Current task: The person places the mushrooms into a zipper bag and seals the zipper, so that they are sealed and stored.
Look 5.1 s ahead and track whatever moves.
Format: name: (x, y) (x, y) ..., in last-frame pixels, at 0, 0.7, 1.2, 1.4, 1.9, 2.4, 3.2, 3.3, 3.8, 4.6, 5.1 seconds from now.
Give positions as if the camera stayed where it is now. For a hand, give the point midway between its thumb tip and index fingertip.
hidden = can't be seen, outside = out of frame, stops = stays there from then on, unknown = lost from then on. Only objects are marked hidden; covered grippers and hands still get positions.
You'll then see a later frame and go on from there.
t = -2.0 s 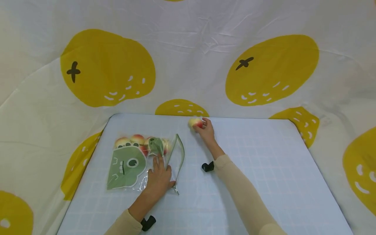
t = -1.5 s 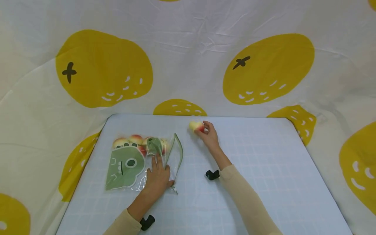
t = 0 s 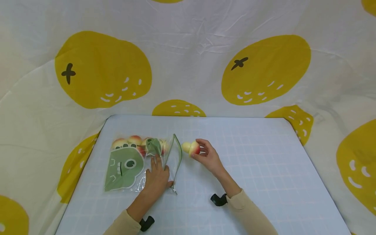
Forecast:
red and yellow toy mushroom: (192, 148) (180, 156) (177, 156) (176, 156) (175, 154) (174, 154) (166, 160) (166, 160) (162, 160) (151, 160) (150, 160)
right hand: (193, 149) (180, 156) (176, 155) (176, 155) (178, 154) (177, 153) (173, 159) (173, 159) (171, 158) (170, 159) (166, 158)

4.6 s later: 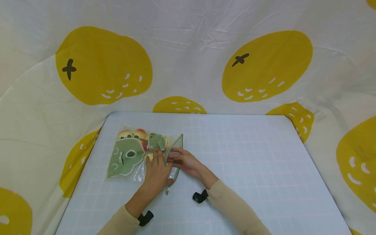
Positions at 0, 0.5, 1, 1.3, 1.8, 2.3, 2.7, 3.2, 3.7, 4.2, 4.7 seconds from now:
left hand: (170, 173) (171, 174) (173, 170) (174, 168) (170, 163) (167, 163) (170, 159) (172, 155) (172, 155) (172, 157) (173, 163)
right hand: (170, 155) (167, 154) (176, 152) (179, 152) (182, 153) (185, 157) (187, 164) (186, 171) (181, 181) (181, 182) (182, 178)

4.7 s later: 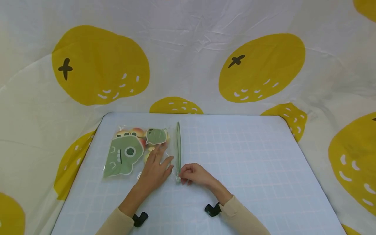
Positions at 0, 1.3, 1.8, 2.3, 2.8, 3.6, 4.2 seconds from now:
left hand: (170, 163) (174, 174) stops
right hand: (179, 178) (178, 173) (178, 172) (178, 169) (177, 160) (177, 145) unknown

